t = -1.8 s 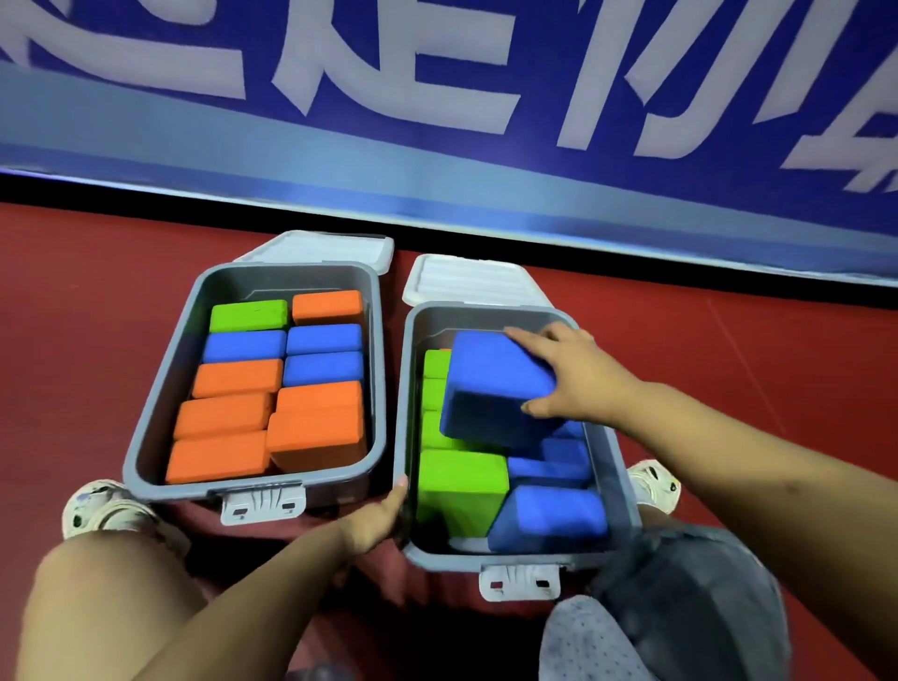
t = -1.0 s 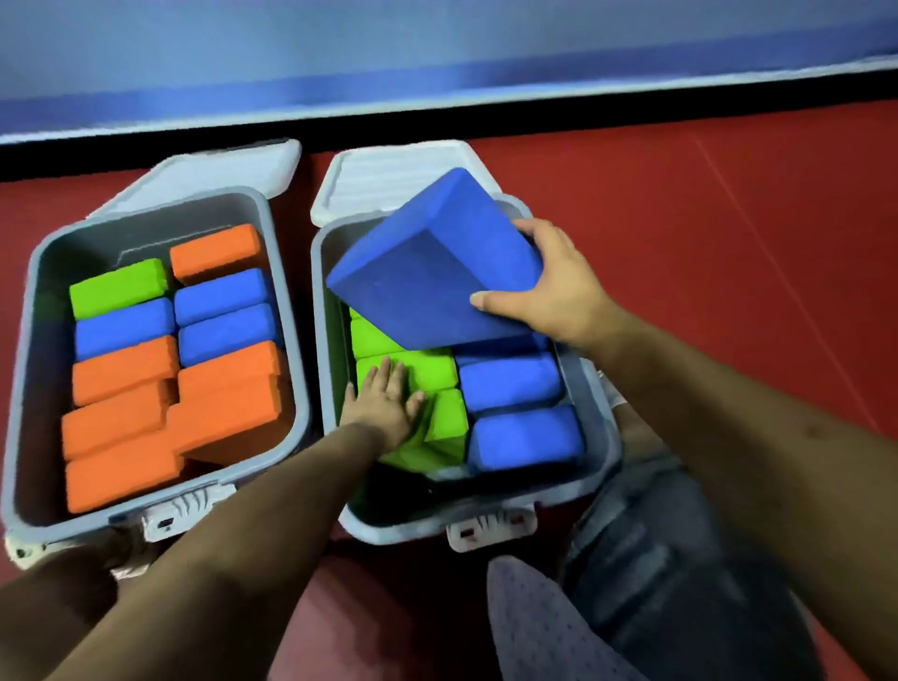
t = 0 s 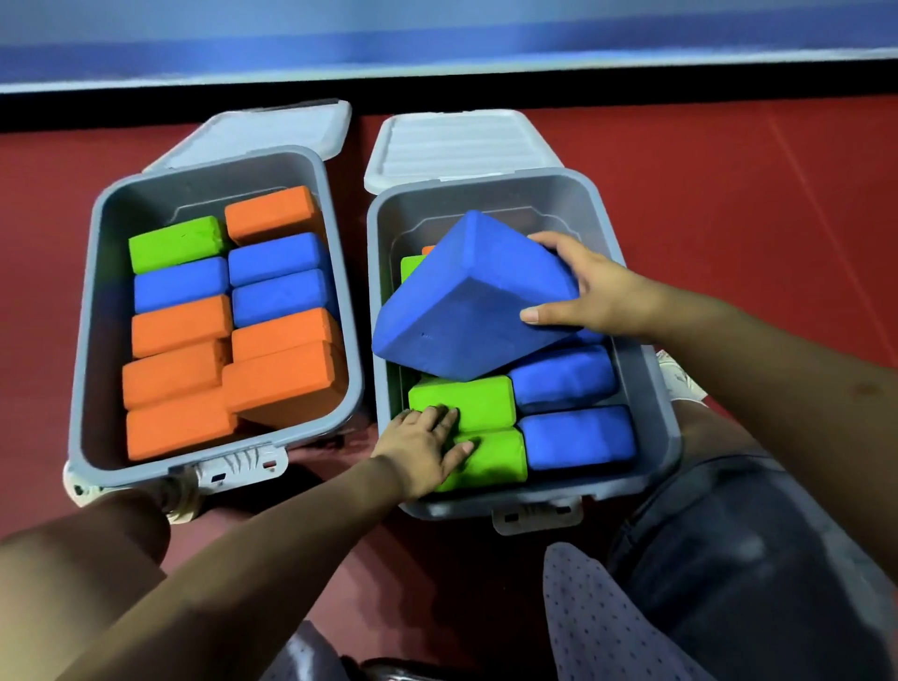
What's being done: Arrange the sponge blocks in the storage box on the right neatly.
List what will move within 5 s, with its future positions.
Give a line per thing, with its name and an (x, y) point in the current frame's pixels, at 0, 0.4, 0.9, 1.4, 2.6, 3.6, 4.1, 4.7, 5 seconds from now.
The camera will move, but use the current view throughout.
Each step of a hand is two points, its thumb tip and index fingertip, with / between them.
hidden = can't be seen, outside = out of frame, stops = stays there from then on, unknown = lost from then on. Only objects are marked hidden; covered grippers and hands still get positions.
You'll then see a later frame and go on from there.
blue sponge block: (471, 298) (471, 312) (424, 326) (442, 330) stops
green sponge block: (483, 461) (480, 460) (477, 461) (475, 462) (462, 453) (468, 451) (462, 448) (458, 440) (457, 451)
left hand: (473, 444)/(454, 404) (462, 434)/(453, 404) (449, 433)/(446, 405) (425, 471)/(434, 434) (421, 431)/(420, 434) (419, 481)/(431, 416) (411, 498)/(419, 424) (418, 476)/(422, 397) (415, 296)/(363, 215)
right hand: (522, 316)/(520, 244) (530, 335)/(510, 234) (443, 341)/(418, 261) (424, 344)/(460, 250) (517, 450)/(484, 410) (520, 475)/(497, 424) (516, 455)/(484, 404) (495, 470)/(476, 384) (480, 381)/(504, 338)

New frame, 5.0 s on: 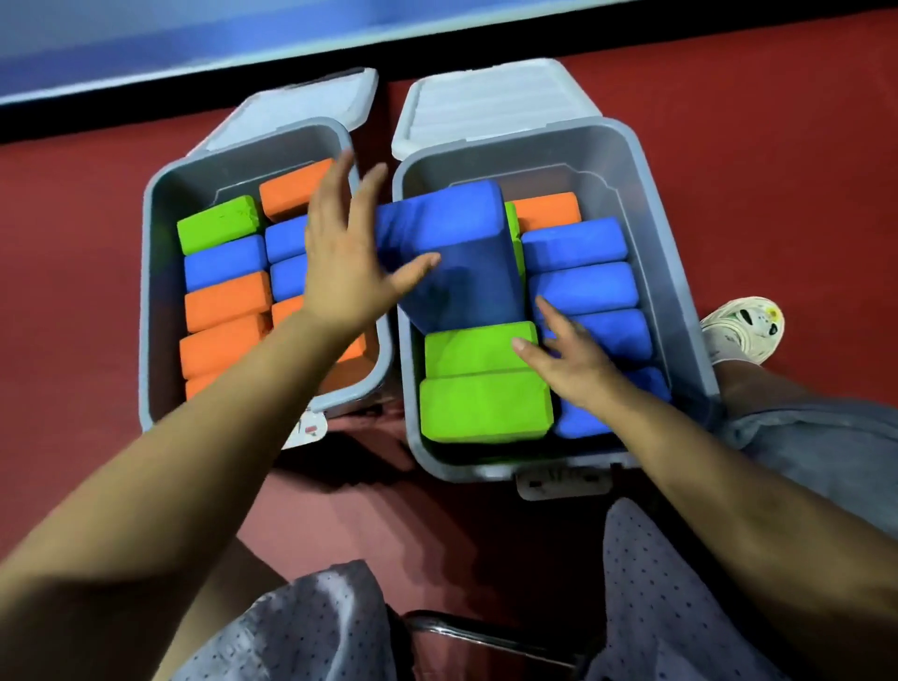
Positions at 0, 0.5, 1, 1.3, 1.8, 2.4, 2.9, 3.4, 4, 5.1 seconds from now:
blue sponge block: (452, 253) (488, 260) (456, 282) (513, 294) (483, 299) (485, 298) (494, 311) (479, 323) stops
green sponge block: (485, 407) (485, 407) (485, 407) (485, 407) (485, 407) (485, 407) (485, 407) (485, 407) (490, 425) (483, 438)
left hand: (433, 257)/(379, 176) (471, 287)/(487, 182) (449, 318)/(440, 240) (508, 328)/(511, 253) (473, 311)/(469, 262) (480, 311)/(469, 261) (468, 339)/(484, 265) (491, 368)/(470, 303) (492, 441)/(484, 366) (428, 480)/(437, 474)
right hand: (505, 343)/(531, 299) (518, 226)/(528, 223) (462, 281)/(506, 257) (534, 303)/(559, 289) (496, 306)/(534, 295) (502, 306)/(539, 278) (505, 316)/(533, 297) (493, 350)/(544, 342) (483, 405)/(532, 371) (513, 475)/(469, 403)

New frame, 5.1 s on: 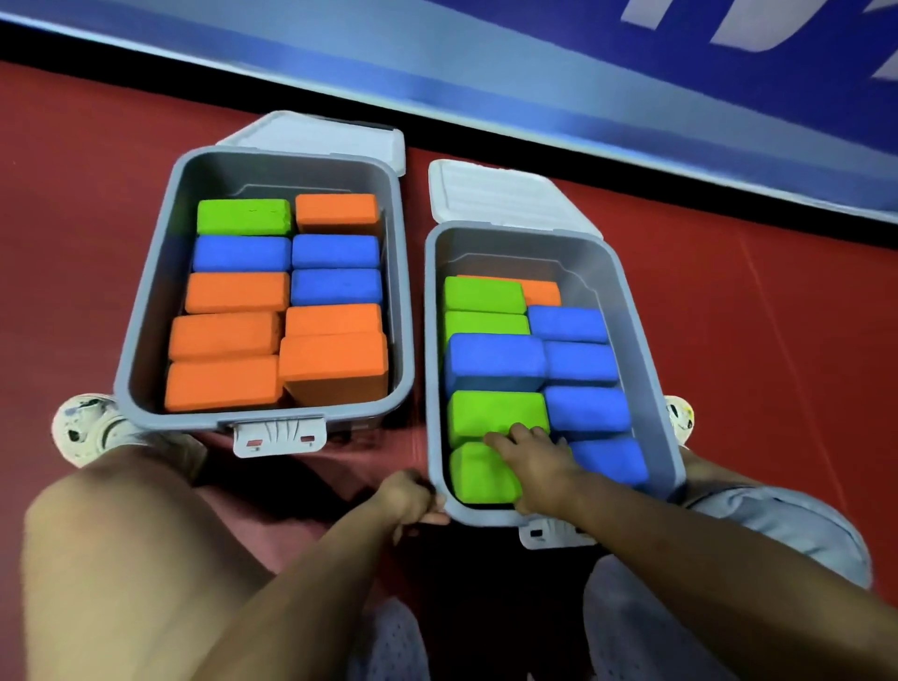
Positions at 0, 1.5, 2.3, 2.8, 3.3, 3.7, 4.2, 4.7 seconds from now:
green sponge block: (485, 473) (504, 462) stops
orange sponge block: (522, 291) (522, 291) (513, 290) (514, 290) (541, 289) (553, 288) (562, 299) (560, 280)
left hand: (433, 505)/(442, 501) (470, 330)/(454, 340) (543, 317)/(541, 287) (543, 304)/(541, 288) (543, 318)/(535, 282) (543, 312)/(535, 277) (566, 315)/(548, 296) (539, 301)/(531, 261)
right hand: (523, 507)/(486, 436) (533, 373)/(524, 344) (618, 321)/(623, 295) (618, 346)/(620, 318) (629, 364)/(619, 334) (622, 363)/(625, 340) (618, 355)/(622, 321) (616, 365)/(618, 322)

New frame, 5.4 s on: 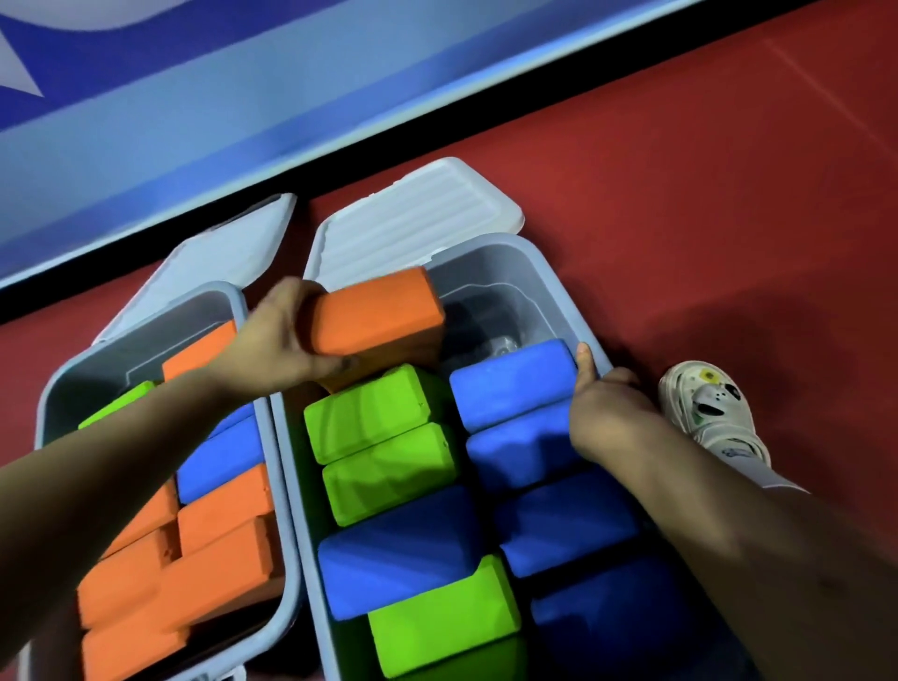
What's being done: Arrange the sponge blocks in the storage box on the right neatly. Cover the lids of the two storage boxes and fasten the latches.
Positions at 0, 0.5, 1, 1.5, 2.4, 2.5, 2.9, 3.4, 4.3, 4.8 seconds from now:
green sponge block: (480, 664) (480, 664) (480, 664) (480, 664) outside outside outside outside (445, 639) outside
green sponge block: (445, 618) (445, 618) (445, 618) (445, 618) (445, 618) (445, 618) (445, 618) (445, 618) (429, 540) (432, 527)
orange sponge block: (376, 323) (449, 282) (476, 318) (486, 327) (468, 317) stops
blue sponge block: (610, 618) (610, 618) (610, 618) (610, 618) (610, 618) (610, 618) (610, 618) (610, 618) (574, 601) (573, 601)
left hand: (350, 362)/(328, 292) (422, 325)/(384, 260) (473, 351)/(434, 288) (481, 343)/(434, 304) outside/(355, 642) outside/(354, 656) outside/(363, 635) outside/(394, 610) (429, 679)/(473, 621) (402, 640)/(421, 582)
right hand: (595, 416)/(584, 342) (579, 397)/(578, 333) (519, 371)/(521, 295) (518, 379)/(521, 306) outside/(386, 664) outside/(402, 668) outside/(432, 618) outside/(419, 602) (572, 598)/(530, 554) (484, 574)/(491, 520)

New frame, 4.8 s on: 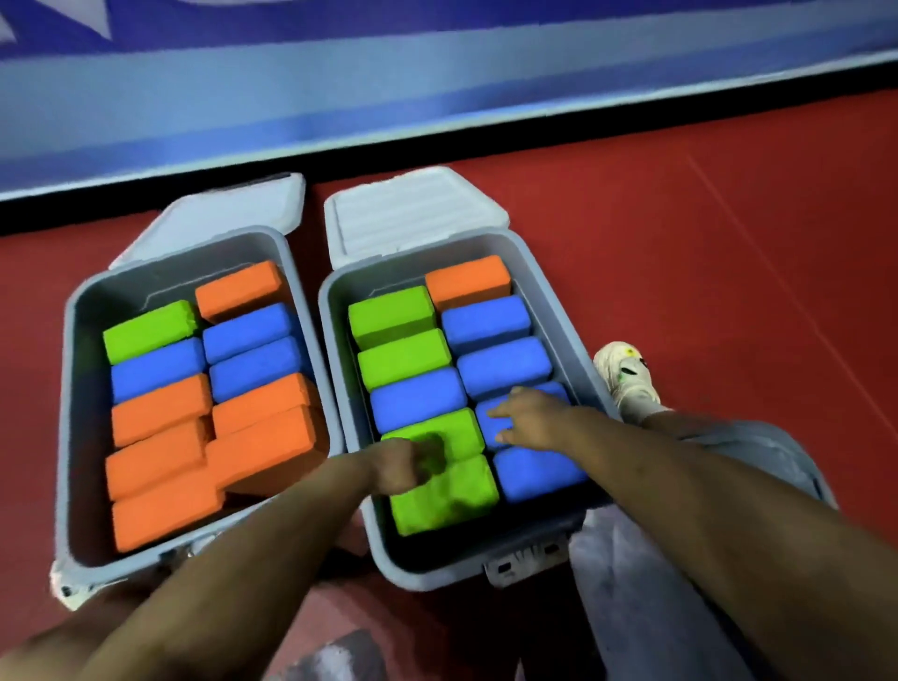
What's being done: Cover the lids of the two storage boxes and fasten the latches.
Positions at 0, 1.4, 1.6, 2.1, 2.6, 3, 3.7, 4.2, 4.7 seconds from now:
white plastic box lid: (411, 212) (476, 212) (475, 282) (468, 367) (461, 379) (463, 376) (466, 374) (478, 363) (478, 363)
left hand: (431, 471)/(437, 446) (392, 251)/(391, 201) (400, 379)/(401, 318) (422, 579)/(416, 509) (429, 618)/(424, 565) (412, 559)/(429, 519) (432, 585)/(425, 520) (435, 591)/(425, 523) (325, 451)/(325, 430)
right hand: (492, 425)/(493, 401) (555, 171)/(558, 182) (622, 293)/(591, 286) (607, 466)/(605, 458) (604, 486)/(610, 466) (531, 499)/(532, 516) (516, 535)/(527, 527) (517, 518)/(523, 522) (450, 320)/(475, 342)

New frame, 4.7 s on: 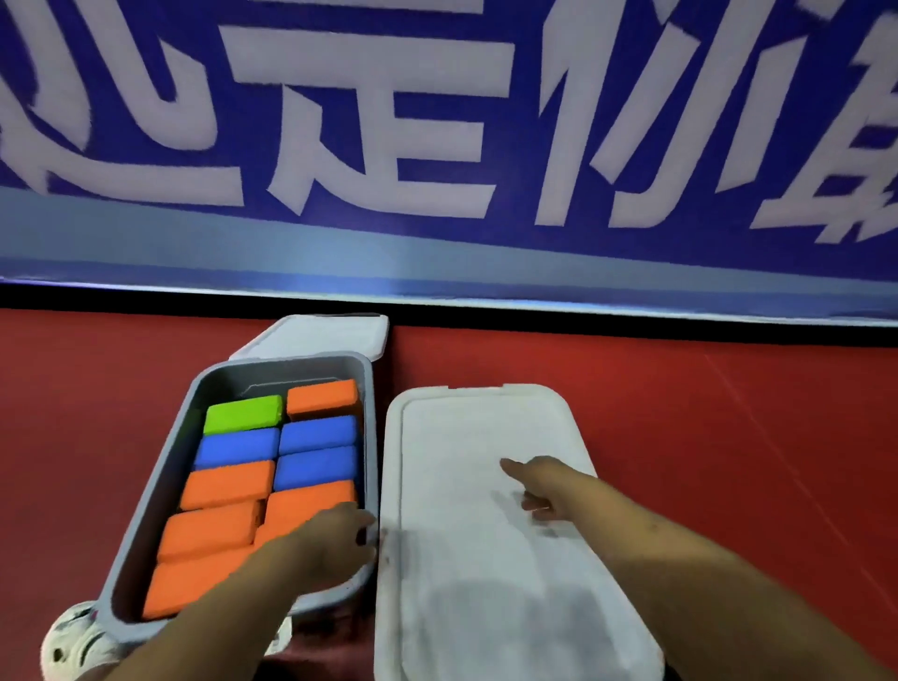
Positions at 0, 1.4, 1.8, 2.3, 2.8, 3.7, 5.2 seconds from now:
white plastic box lid: (317, 337) (317, 337) (317, 337) (310, 340) (307, 320) (262, 490) (253, 472)
left hand: (373, 550)/(374, 533) (406, 421)/(366, 401) (408, 416)/(364, 392) (375, 423)/(365, 399) (358, 447)/(356, 434) (189, 639)/(190, 628) (167, 589)/(203, 622)
right hand: (501, 459)/(517, 483) (468, 398)/(475, 380) (429, 358)/(448, 365) (361, 348)/(365, 353) (371, 334)/(369, 327) (347, 556)/(353, 575) (297, 574)/(307, 583)

